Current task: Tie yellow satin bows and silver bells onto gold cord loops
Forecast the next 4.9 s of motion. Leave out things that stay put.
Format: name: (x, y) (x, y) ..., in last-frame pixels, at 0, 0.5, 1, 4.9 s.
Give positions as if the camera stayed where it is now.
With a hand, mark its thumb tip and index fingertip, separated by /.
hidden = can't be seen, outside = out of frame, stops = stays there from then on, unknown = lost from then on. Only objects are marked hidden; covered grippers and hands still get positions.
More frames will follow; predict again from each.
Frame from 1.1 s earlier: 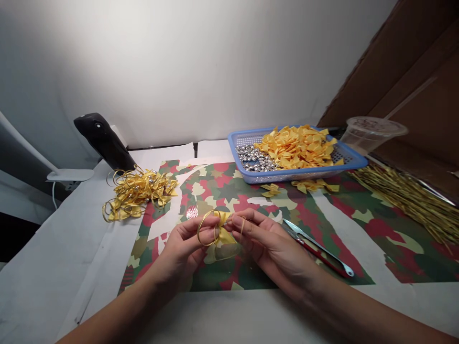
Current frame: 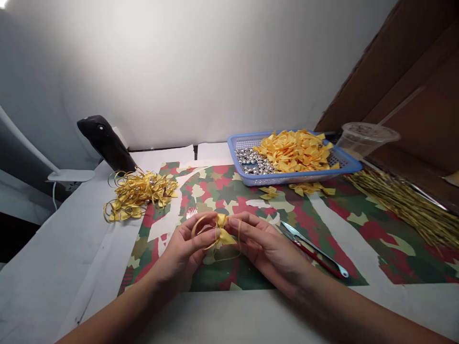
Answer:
yellow satin bow with gold cord loop: (217, 230) (216, 232) (209, 226) (208, 226)
sewing needle with yellow thread: (229, 224) (225, 228) (213, 225) hidden
left hand: (220, 231)/(214, 220) (221, 234)/(204, 226) (212, 226)/(197, 231) (205, 223)/(213, 214)
right hand: (233, 220)/(231, 223) (225, 227)/(227, 234) (230, 236)/(215, 231) unknown

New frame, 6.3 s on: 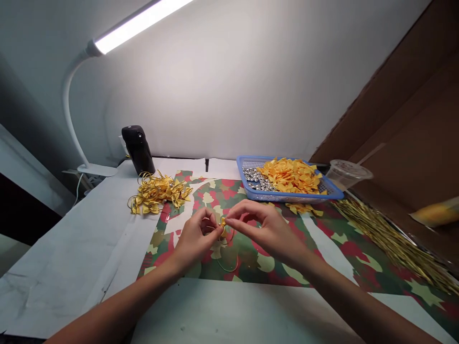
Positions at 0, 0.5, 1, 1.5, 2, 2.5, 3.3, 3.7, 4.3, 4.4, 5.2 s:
yellow satin bow with gold cord loop: (224, 227) (222, 221) (219, 219) (221, 217) (221, 217) (235, 226) (237, 227) (238, 226) (237, 225) stops
sewing needle with yellow thread: (226, 221) (232, 224) (244, 212) (312, 181) (262, 214) (247, 219) (246, 221) (246, 223) (245, 224) (245, 224) (241, 227)
left hand: (225, 226)/(213, 227) (221, 220)/(208, 223) (219, 218)/(206, 220) (226, 219)/(212, 221) (227, 219)/(226, 213) (237, 231)/(236, 221) (239, 232)/(239, 222) (240, 233)/(239, 222) (242, 232)/(239, 220) (242, 232)/(239, 220) (234, 229)/(233, 221)
right hand: (227, 219)/(226, 225) (233, 224)/(233, 223) (248, 211)/(247, 216) (310, 178)/(315, 179) (263, 203)/(263, 206) (257, 217)/(263, 218) (253, 222)/(259, 222) (254, 225)/(257, 223) (257, 228)/(253, 226) (258, 228)/(252, 227) (251, 227)/(243, 231)

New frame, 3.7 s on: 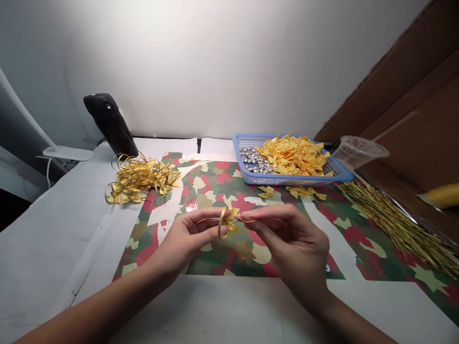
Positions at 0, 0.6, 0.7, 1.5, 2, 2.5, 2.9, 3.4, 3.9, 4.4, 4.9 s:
left hand: (230, 228)/(229, 214) (232, 227)/(230, 212) (232, 227)/(230, 212) (224, 223)/(223, 212) (223, 221)/(223, 212) (225, 223)/(224, 211) (226, 222)/(223, 209) (227, 227)/(224, 210) stops
right hand: (247, 219)/(251, 218) (252, 222)/(246, 223) (252, 222)/(245, 225) (244, 220)/(233, 225) (247, 218)/(237, 224) (245, 219)/(237, 225) (242, 220)/(240, 228) stops

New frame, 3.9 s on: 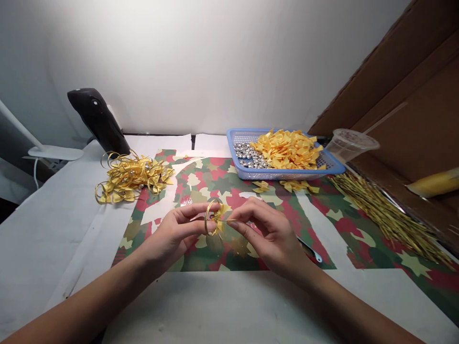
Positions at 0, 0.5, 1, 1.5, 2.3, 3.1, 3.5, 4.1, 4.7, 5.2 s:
yellow satin bow with gold cord loop: (216, 217) (214, 215) (216, 216) (217, 218) (217, 215) (218, 220) (216, 226) (217, 221) (211, 215) (210, 207)
sewing needle with yellow thread: (226, 221) (227, 219) (226, 220) (225, 222) (228, 215) (219, 224) (226, 219) (237, 212) (264, 224) (260, 226)
left hand: (218, 224)/(215, 207) (217, 222)/(214, 205) (216, 226)/(215, 208) (219, 225)/(218, 209) (217, 224)/(216, 208) (217, 224)/(228, 219) (225, 231)/(234, 226) (213, 222)/(224, 214) (208, 216)/(216, 208) (211, 211)/(212, 197)
right hand: (233, 220)/(232, 228) (235, 218)/(233, 227) (235, 219)/(233, 228) (234, 221)/(230, 229) (233, 220)/(229, 220) (225, 229)/(214, 227) (226, 230)/(220, 237) (240, 210)/(240, 216) (268, 208)/(269, 222) (263, 209)/(261, 217)

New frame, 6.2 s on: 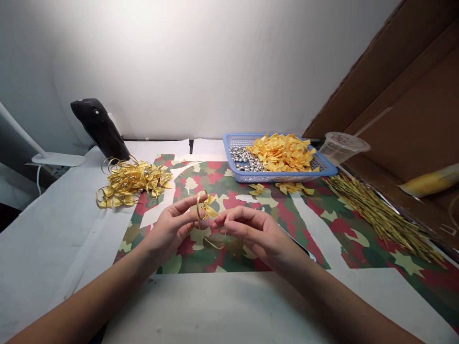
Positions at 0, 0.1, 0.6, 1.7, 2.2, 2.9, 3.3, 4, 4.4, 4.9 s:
yellow satin bow with gold cord loop: (206, 207) (206, 210) (211, 213) (197, 203) (190, 199) (191, 199) (194, 201) (211, 228) (211, 247) (213, 241)
sewing needle with yellow thread: (225, 232) (228, 228) (230, 230) (279, 312) (278, 322) (268, 295) (361, 310) (220, 234) (213, 242) (219, 233)
left hand: (206, 214)/(206, 198) (206, 218)/(209, 200) (209, 219)/(211, 207) (195, 203)/(199, 194) (190, 201)/(191, 190) (189, 203)/(192, 191) (189, 204)/(196, 193) (210, 230)/(216, 223) (211, 241)/(212, 224) (211, 241)/(212, 227)
right hand: (228, 223)/(228, 230) (232, 218)/(233, 224) (232, 221)/(234, 228) (278, 272)/(280, 273) (304, 303)/(314, 303) (325, 315)/(332, 303) (347, 261)/(338, 270) (226, 233)/(229, 239) (214, 237)/(216, 244) (218, 231)/(221, 239)

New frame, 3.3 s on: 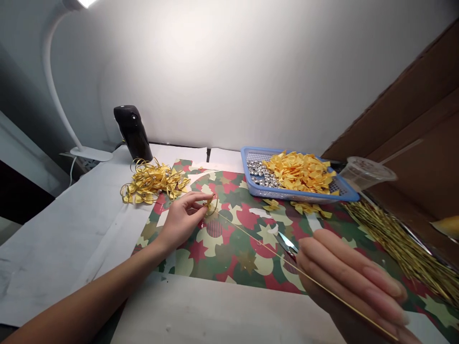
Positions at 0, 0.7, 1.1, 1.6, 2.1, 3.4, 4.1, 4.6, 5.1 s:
yellow satin bow with gold cord loop: (212, 205) (228, 234) (226, 252) (228, 247) (227, 244) (228, 242) (226, 245) (226, 244) (228, 241)
sewing needle with yellow thread: (391, 334) (240, 240) (229, 247) (236, 240) (399, 223) (229, 237) (228, 242) (228, 242) (231, 238)
left hand: (208, 207)/(214, 198) (227, 235)/(232, 229) (226, 246)/(228, 230) (225, 247)/(228, 233) (218, 245)/(227, 232) (230, 241)/(227, 229) (229, 243)/(232, 240) (230, 242)/(229, 231) (230, 239)/(227, 229)
right hand: (378, 283)/(365, 293) (246, 240)/(248, 246) (231, 243)/(231, 250) (236, 238)/(237, 245) (389, 192)/(394, 207) (228, 237)/(232, 241) (226, 240)/(230, 244) (226, 238)/(230, 244) (230, 236)/(233, 236)

